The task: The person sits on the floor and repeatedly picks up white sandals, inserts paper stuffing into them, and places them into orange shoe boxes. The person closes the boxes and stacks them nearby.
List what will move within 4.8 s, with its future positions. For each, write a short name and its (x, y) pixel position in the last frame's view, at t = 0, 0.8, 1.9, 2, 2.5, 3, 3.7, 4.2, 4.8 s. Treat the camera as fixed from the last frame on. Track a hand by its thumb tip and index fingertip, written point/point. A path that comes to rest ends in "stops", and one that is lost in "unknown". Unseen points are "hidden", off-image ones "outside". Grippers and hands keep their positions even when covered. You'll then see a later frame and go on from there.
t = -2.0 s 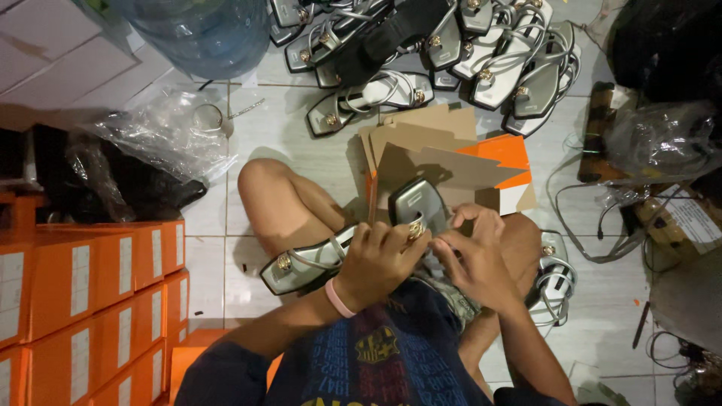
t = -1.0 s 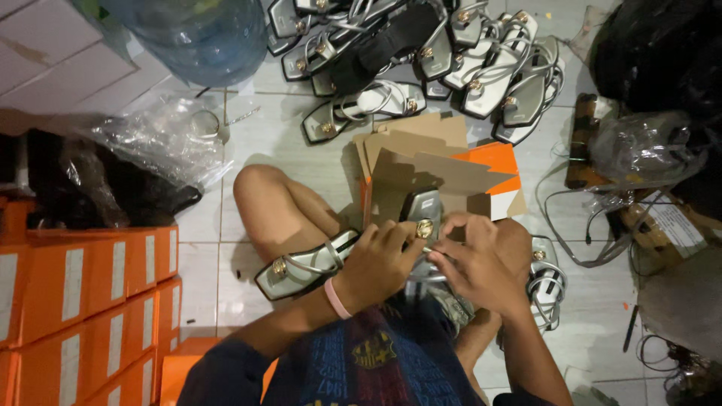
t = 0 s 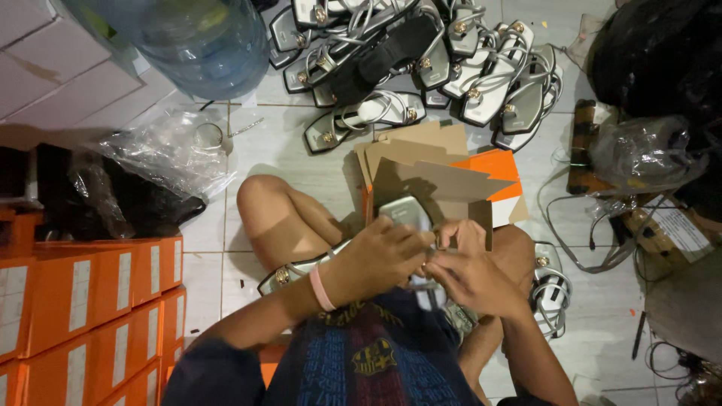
silver-white strappy sandal: (417, 242) (419, 248) (429, 234) (436, 230) (454, 216) (415, 223) (419, 224) (440, 228) (433, 230)
silver-white strappy sandal: (299, 271) (299, 271) (299, 271) (299, 271) (314, 273) (315, 267) (466, 273) (500, 250) (488, 244)
left hand: (416, 273)/(423, 255) (412, 279)/(416, 263) (386, 221)/(393, 211) (341, 216)/(338, 202) (290, 299)/(290, 266) (278, 300)/(280, 269) (415, 292)/(422, 281) (433, 233)/(424, 222) (408, 236)/(411, 217)
right hand: (426, 271)/(430, 268) (434, 279)/(436, 276) (454, 265)/(463, 216) (467, 256)/(476, 212) (494, 232)/(481, 209) (440, 225)/(431, 201) (458, 298)/(482, 250) (479, 266)/(509, 226) (469, 266)/(494, 225)

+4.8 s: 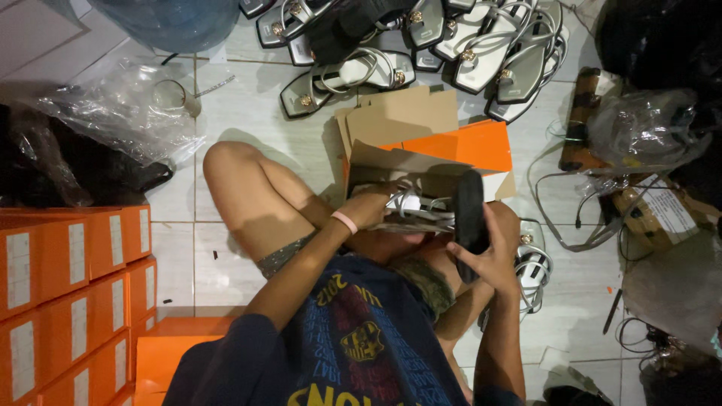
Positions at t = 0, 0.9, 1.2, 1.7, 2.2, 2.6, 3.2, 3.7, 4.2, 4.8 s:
silver-white strappy sandal: (469, 223) (421, 196) (429, 199) (430, 198) (426, 198) (419, 195) (411, 197) stops
left hand: (389, 211)/(393, 191) (369, 203)/(384, 170) (388, 209)/(394, 181) (389, 205)/(389, 186) (373, 198)/(381, 181) (365, 204)/(374, 178) (361, 217)/(361, 195) (361, 215)/(367, 192) (367, 226)/(365, 205) (362, 216)/(363, 190)
right hand: (448, 246)/(477, 203) (450, 218)/(468, 191) (468, 206)/(477, 188) (461, 206)/(468, 188) (457, 206)/(466, 188) (455, 207)/(459, 188) (464, 229)/(459, 199) (454, 218)/(456, 188) (444, 232)/(458, 189) (415, 202)/(440, 169)

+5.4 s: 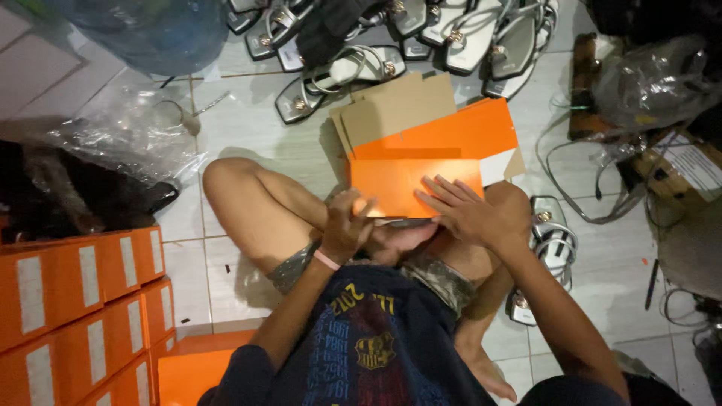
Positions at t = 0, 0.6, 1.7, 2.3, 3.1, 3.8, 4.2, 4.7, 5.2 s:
orange shoe box: (413, 188) (414, 191) (411, 187) (411, 183) (408, 184) (139, 308) (183, 341) (186, 306) (186, 306)
flat orange and white box blank: (449, 139) (449, 139) (449, 139) (449, 139) (449, 139) (449, 139) (449, 139) (449, 139) (436, 161)
left hand: (376, 218)/(373, 201) (382, 233)/(389, 215) (405, 223)/(402, 212) (410, 224)/(412, 212) (422, 212)/(438, 162) (195, 288)/(222, 257) (211, 329)/(229, 300) (271, 258)/(275, 234) (412, 198)/(425, 195)
right hand: (435, 221)/(418, 192) (447, 221)/(425, 200) (426, 222)/(432, 208) (426, 219)/(431, 208) (441, 215)/(446, 197) (472, 188)/(466, 185) (469, 184)/(459, 185) (460, 185)/(453, 184) (459, 191)/(453, 190)

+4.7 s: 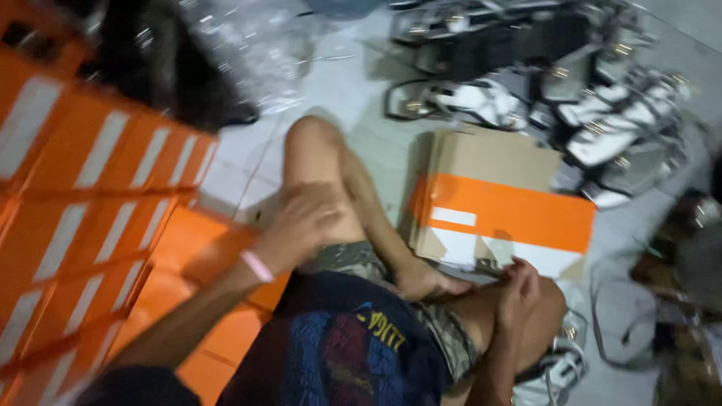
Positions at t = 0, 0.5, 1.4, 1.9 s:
flat orange and white box blank: (502, 226) (498, 224) (476, 234) (481, 235)
left hand: (321, 235)/(338, 216) (469, 250)/(482, 254) (443, 203)/(454, 167) (460, 208)/(481, 200)
right hand: (523, 266)/(514, 260) (519, 271)/(511, 265) (497, 241)/(516, 251) (533, 278)/(555, 288)

